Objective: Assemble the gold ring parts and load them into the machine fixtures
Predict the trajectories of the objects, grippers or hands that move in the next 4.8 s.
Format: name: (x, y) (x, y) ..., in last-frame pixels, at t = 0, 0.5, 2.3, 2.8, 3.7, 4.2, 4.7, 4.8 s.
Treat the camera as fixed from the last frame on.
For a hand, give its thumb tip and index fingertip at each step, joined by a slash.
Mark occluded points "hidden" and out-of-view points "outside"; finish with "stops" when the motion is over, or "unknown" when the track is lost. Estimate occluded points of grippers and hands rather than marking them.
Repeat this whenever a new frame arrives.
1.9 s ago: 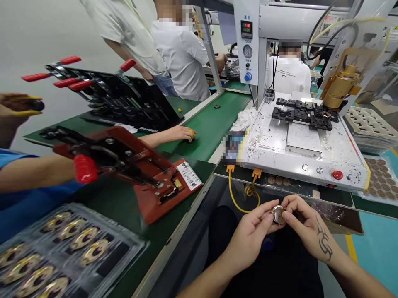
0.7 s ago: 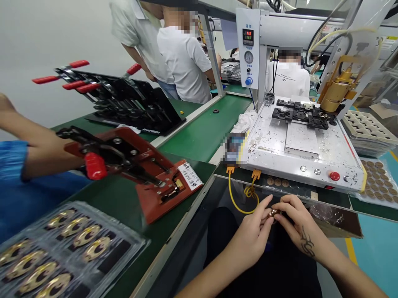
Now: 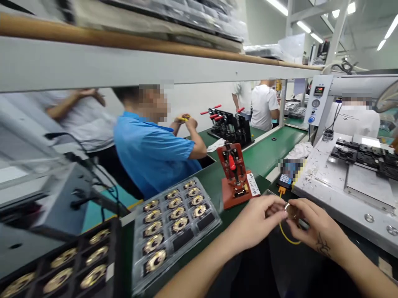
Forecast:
gold ring case: (291, 210) (269, 186) (241, 191) stops
gold ring case: (239, 192) (239, 192) outside hidden hidden hidden hidden hidden
gold ring case: (155, 262) (155, 262) (155, 262) (155, 262) (274, 216) (386, 213) outside outside
red-handled toggle press lever: (232, 162) (226, 122) (233, 154) (232, 161) stops
left hand: (284, 206)/(285, 205) (231, 119)/(227, 135) outside (95, 281)/(95, 287) (270, 220)/(277, 219) (365, 190)/(380, 181) outside/(396, 170) outside
right hand: (292, 218)/(286, 204) (268, 194)/(267, 185) (228, 152)/(220, 155) unknown

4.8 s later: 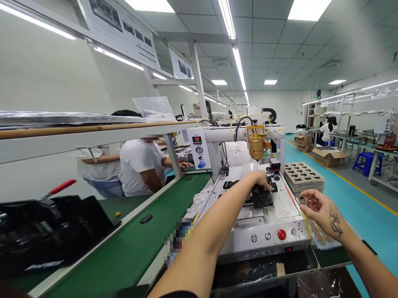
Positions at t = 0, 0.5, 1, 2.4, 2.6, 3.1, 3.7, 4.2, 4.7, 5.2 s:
gold ring case: (303, 200) (268, 185) (266, 187) (269, 176) stops
gold ring case: (258, 181) (256, 174) (225, 207) outside outside (236, 293) outside outside outside outside
brown round disc: hidden hidden hidden hidden hidden (266, 283) outside outside outside outside
left hand: (272, 185)/(269, 183) (261, 179)/(260, 176) (227, 216)/(231, 206) outside outside/(248, 297) outside/(244, 287) outside outside outside outside
right hand: (299, 206)/(301, 196) (267, 187)/(268, 186) (266, 188)/(266, 185) outside outside (265, 282)/(265, 274) outside outside outside outside

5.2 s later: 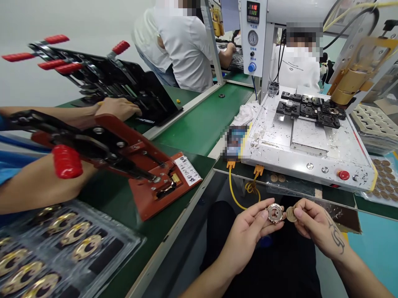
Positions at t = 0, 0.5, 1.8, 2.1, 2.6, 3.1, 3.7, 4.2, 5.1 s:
gold ring case: (166, 188) (166, 188) (166, 188) (166, 188) (166, 188) (166, 188) (166, 188) (162, 186) outside
gold ring case: (275, 214) (277, 214) (278, 214) (272, 205) (254, 211) (225, 191) (183, 180) (172, 176) (154, 197)
brown round disc: (291, 214) (278, 216) (278, 215) (272, 206) (255, 211) (227, 189) (185, 179) hidden hidden
red-handled toggle press lever: (67, 161) (67, 161) (67, 161) (67, 161) (67, 161) (75, 166) (20, 89) (20, 89) hidden
left hand: (271, 211)/(275, 200) (273, 214)/(278, 201) (276, 220)/(278, 204) (271, 212)/(267, 190) (258, 213)/(262, 213) (95, 160)/(71, 199) (84, 182)/(83, 192) (163, 194)/(163, 187) unknown
right hand: (293, 208)/(297, 219) (283, 211)/(288, 221) (280, 215)/(282, 213) (275, 207)/(275, 209) (262, 220)/(249, 205) (231, 199)/(220, 186) (186, 186)/(179, 178) (173, 182)/(174, 179) unknown

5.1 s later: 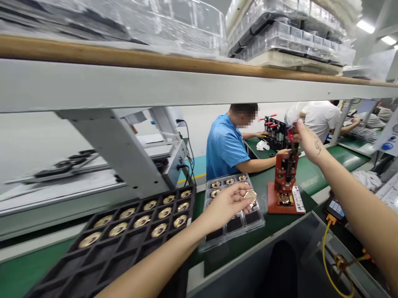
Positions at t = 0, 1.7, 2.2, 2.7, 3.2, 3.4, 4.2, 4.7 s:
gold ring case: (251, 196) hidden (137, 240) hidden hidden hidden hidden hidden
gold ring case: (248, 203) (248, 203) (250, 203) (365, 245) outside outside outside outside
left hand: (256, 199)/(251, 191) (191, 214)/(193, 216) (251, 204)/(246, 205) (371, 252)/(378, 256) outside outside outside outside

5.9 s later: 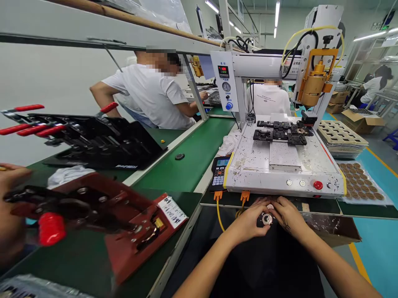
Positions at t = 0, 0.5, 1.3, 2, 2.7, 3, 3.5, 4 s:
gold ring case: (267, 219) (265, 223) (264, 222) (263, 234) (265, 240) (266, 240) (264, 237) (249, 232)
brown round disc: hidden hidden (284, 213) (277, 232) (264, 241) (264, 242) (263, 239) (248, 233)
left hand: (267, 228)/(273, 215) (264, 232)/(270, 222) (271, 230)/(264, 215) (259, 234)/(264, 222) (260, 241)/(266, 225) (262, 241)/(267, 225) (263, 243)/(265, 224) (251, 239)/(250, 239)
right hand: (271, 209)/(268, 206) (275, 221)/(268, 220) (286, 210)/(283, 210) (279, 226)/(283, 236) (268, 234)/(273, 243) (267, 236)/(273, 243) (267, 239)/(266, 236) (250, 235)/(253, 233)

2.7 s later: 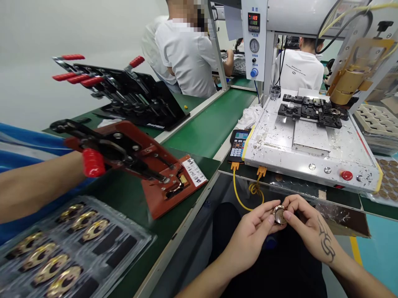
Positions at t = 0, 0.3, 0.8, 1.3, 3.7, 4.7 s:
gold ring case: (280, 215) (280, 216) (278, 212) (264, 207) (162, 192) (152, 205)
gold ring case: (175, 190) (175, 190) (175, 190) (175, 190) outside outside
brown round disc: (280, 217) (280, 218) (278, 214) (265, 206) (168, 189) hidden
red-handled toggle press lever: (93, 163) (93, 163) (93, 163) (93, 163) (93, 163) (123, 151)
left hand: (278, 216)/(283, 202) (279, 216)/(284, 203) (279, 218)/(280, 201) (270, 212)/(266, 212) outside/(20, 236) outside
right hand: (285, 211)/(288, 220) (284, 212)/(289, 221) (282, 215)/(281, 213) (267, 208)/(268, 207) (160, 195)/(162, 188) (68, 197)/(34, 197)

